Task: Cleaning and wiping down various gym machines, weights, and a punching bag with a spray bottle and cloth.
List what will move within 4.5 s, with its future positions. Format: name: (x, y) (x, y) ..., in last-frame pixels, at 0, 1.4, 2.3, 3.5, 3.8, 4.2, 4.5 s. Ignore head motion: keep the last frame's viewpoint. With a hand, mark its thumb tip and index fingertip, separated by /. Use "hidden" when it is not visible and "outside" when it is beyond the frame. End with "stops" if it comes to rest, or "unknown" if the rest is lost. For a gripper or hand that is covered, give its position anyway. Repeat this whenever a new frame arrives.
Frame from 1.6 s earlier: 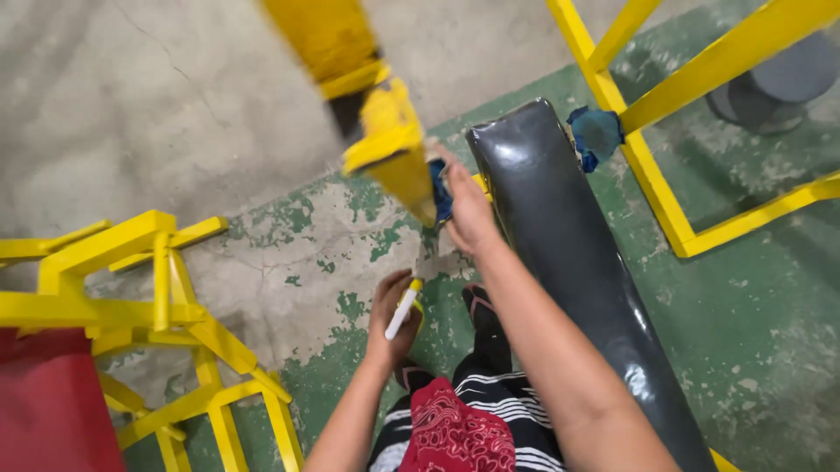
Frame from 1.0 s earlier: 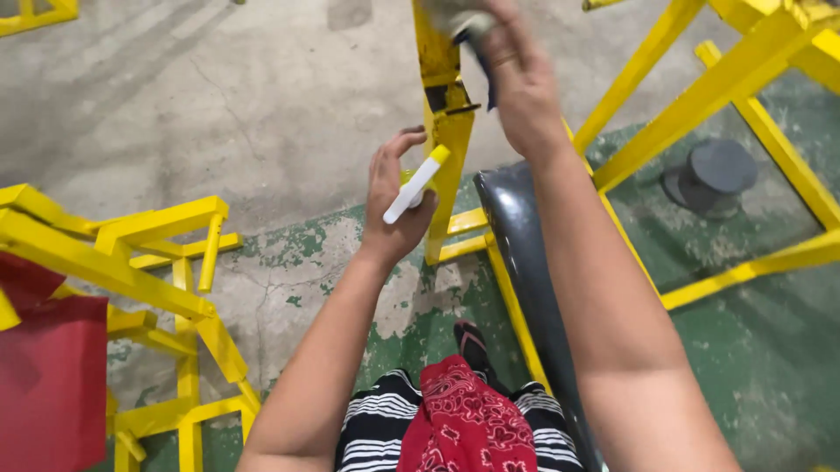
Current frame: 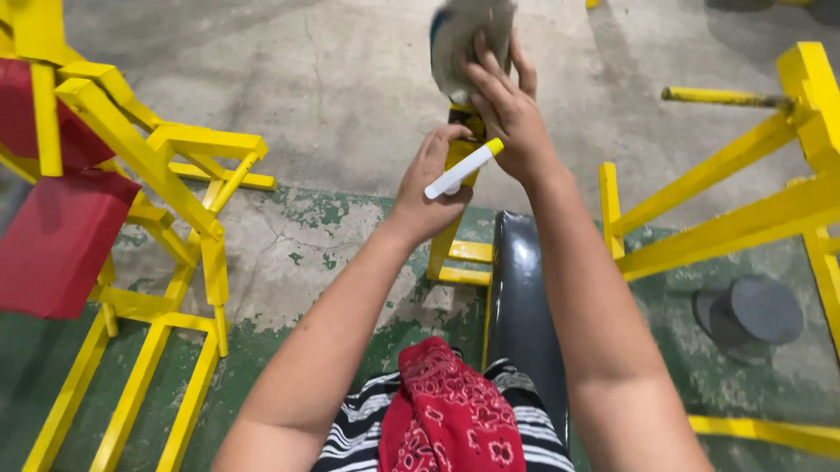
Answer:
yellow spray bottle with white trigger head: (459, 172) (346, 300) (337, 289) (367, 305) (371, 307) (368, 306) (377, 319)
blue and beige cleaning cloth: (469, 46) (399, 280) (482, 175) (461, 249) (456, 225) (435, 211) (459, 288)
left hand: (463, 182)/(463, 131) (373, 305)/(376, 294) (348, 292)/(357, 268) (384, 306)/(384, 284) (383, 309)/(393, 285) (372, 318)/(382, 290) (377, 333)/(394, 307)
right hand: (480, 96)/(462, 63) (413, 274)/(405, 271) (464, 216)/(471, 177) (449, 257)/(455, 251) (446, 249)/(443, 230) (442, 249)/(444, 224) (454, 298)/(463, 294)

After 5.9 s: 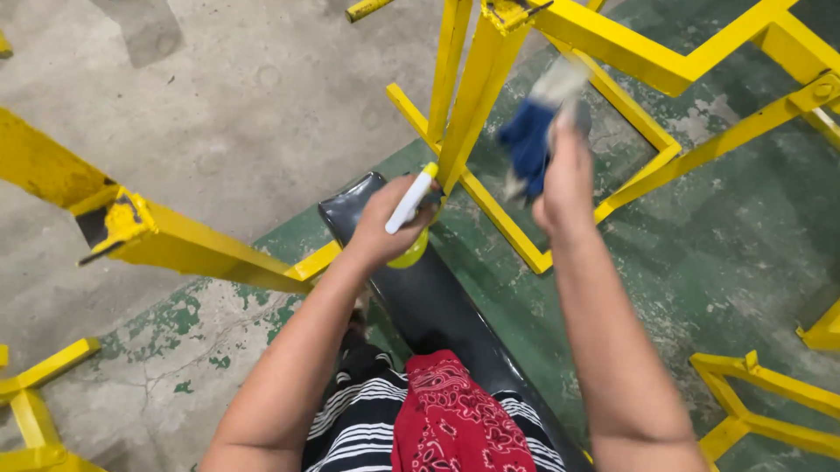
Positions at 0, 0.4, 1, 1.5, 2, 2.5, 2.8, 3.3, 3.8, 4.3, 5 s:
yellow spray bottle with white trigger head: (408, 220) (406, 102) outside (415, 15) (419, 45) (449, 72) (455, 60) (454, 71) (427, 171) (345, 305) (172, 339)
blue and beige cleaning cloth: (541, 131) (526, 31) (483, 67) (503, 30) (459, 204) (492, 125) (481, 164) (508, 124) (473, 185) (392, 288) (229, 317)
left hand: (431, 212)/(431, 187) (418, 98)/(436, 66) (419, 6)/outside (437, 15)/outside (430, 50)/(466, 4) (463, 79)/(490, 36) (468, 68)/(500, 30) (469, 75)/(498, 31) (436, 178)/(444, 138) (367, 303)/(376, 292) (186, 342)/(195, 316)
right hand: (568, 115)/(535, 118) (467, 63)/(502, 7) (443, 72)/(479, 57) (445, 54)/(463, 20) (479, 192)/(478, 190) (508, 119)/(500, 101) (490, 152)/(474, 152) (516, 119)/(505, 102) (502, 187)/(483, 174) (393, 269)/(387, 273) (225, 293)/(226, 296)

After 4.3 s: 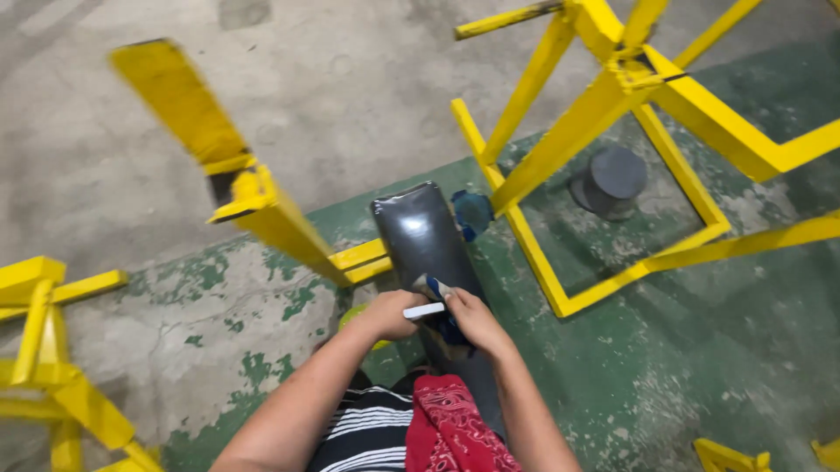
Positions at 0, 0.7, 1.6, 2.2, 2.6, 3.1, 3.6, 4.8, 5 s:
yellow spray bottle with white trigger head: (394, 319) (225, 314) (207, 210) (252, 122) (237, 69) (298, 39) (383, 25) outside (502, 1)
blue and beige cleaning cloth: (444, 312) (281, 304) (246, 209) (291, 144) (262, 108) (339, 78) (491, 78) (463, 65) (459, 73)
left hand: (417, 322)/(427, 313) (238, 320)/(251, 296) (215, 217)/(225, 189) (254, 133)/(274, 129) (235, 76)/(253, 83) (300, 49)/(328, 43) (385, 31)/(411, 29) (502, 3)/outside (504, 10)/(526, 7)
right hand: (449, 293)/(441, 295) (283, 280)/(282, 281) (262, 192)/(256, 192) (307, 139)/(315, 141) (289, 105)/(284, 101) (366, 80)/(359, 71) (474, 73)/(495, 68) (465, 63)/(479, 59) (455, 65)/(454, 82)

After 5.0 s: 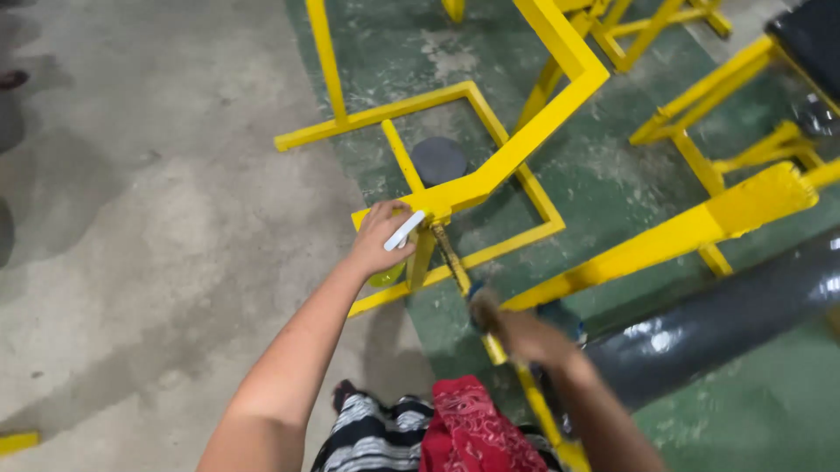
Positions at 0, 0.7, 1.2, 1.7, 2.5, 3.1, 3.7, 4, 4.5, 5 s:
yellow spray bottle with white trigger head: (395, 245) (370, 262) (366, 260) (366, 262) (380, 259) (300, 253) (285, 243) (291, 234) (314, 204) (335, 197)
blue and beige cleaning cloth: (483, 309) (452, 198) (509, 151) (538, 128) (453, 203) (375, 209) (393, 242) (378, 222) (416, 214) (392, 201)
left hand: (410, 245)/(416, 217) (384, 263)/(395, 229) (376, 261)/(390, 234) (375, 260)/(389, 238) (396, 262)/(414, 240) (313, 248)/(331, 227) (293, 241)/(309, 224) (298, 231)/(317, 217) (323, 207)/(337, 196) (337, 202)/(355, 186)
right hand: (486, 315)/(481, 315) (433, 213)/(437, 191) (489, 164)/(500, 142) (518, 140)/(531, 119) (430, 224)/(438, 202) (343, 227)/(348, 209) (365, 246)/(374, 243) (351, 224)/(365, 230) (436, 211)/(423, 210) (383, 199)/(409, 199)

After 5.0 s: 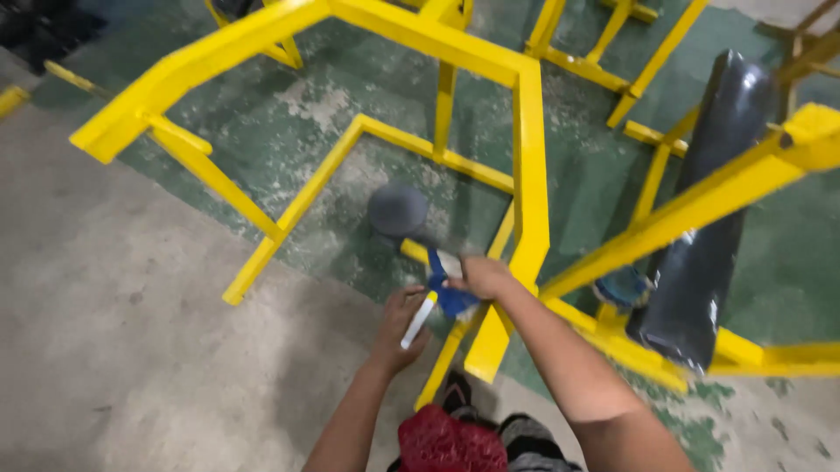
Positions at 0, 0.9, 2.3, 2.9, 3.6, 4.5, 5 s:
yellow spray bottle with white trigger head: (416, 325) (425, 253) (441, 216) (419, 215) (428, 166) (434, 49) (462, 68)
blue and beige cleaning cloth: (450, 282) (488, 208) (582, 155) (536, 128) (558, 131) (557, 140) (544, 77)
left hand: (422, 328)/(429, 299) (437, 248)/(446, 223) (458, 217)/(475, 215) (428, 220)/(444, 209) (439, 169)/(454, 156) (443, 54)/(462, 21) (468, 78)/(486, 30)
right hand: (445, 288)/(461, 268) (507, 229)/(507, 207) (579, 179)/(591, 141) (521, 150)/(549, 115) (545, 169)/(557, 125) (539, 163)/(581, 128) (533, 102)/(551, 59)

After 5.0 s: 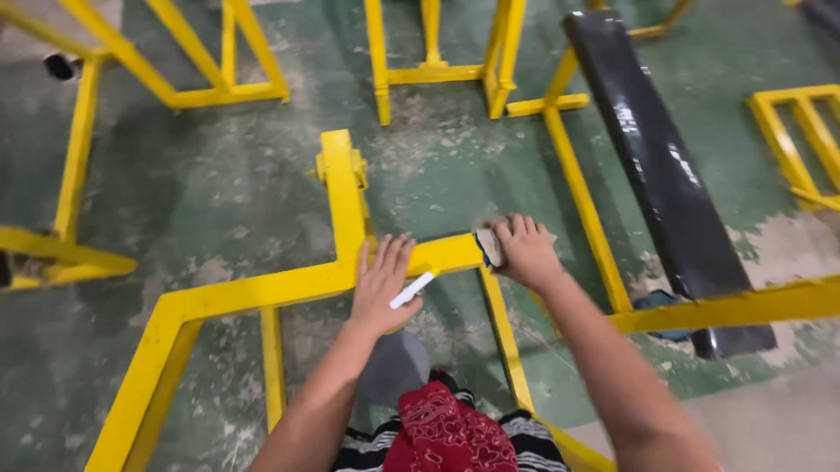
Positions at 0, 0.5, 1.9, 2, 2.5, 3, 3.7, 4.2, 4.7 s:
yellow spray bottle with white trigger head: (406, 296) (412, 305) (335, 319) (336, 315) (347, 287) (348, 300) (347, 330) (355, 330) (334, 324)
blue and beige cleaning cloth: (492, 244) (494, 253) (360, 177) (353, 173) (378, 210) (381, 224) (346, 188) (372, 208) (398, 274)
left hand: (416, 298)/(410, 242) (429, 302)/(426, 249) (342, 312)/(345, 268) (345, 309)/(343, 264) (355, 280)/(348, 236) (351, 289)/(343, 256) (354, 324)/(351, 280) (362, 324)/(355, 278) (349, 320)/(345, 289)
right hand: (494, 274)/(489, 223) (503, 276)/(491, 240) (344, 215)/(320, 175) (337, 209)/(321, 157) (373, 247)/(368, 202) (363, 259)/(367, 217) (332, 192)/(332, 160) (354, 241)/(349, 203) (385, 307)/(382, 267)

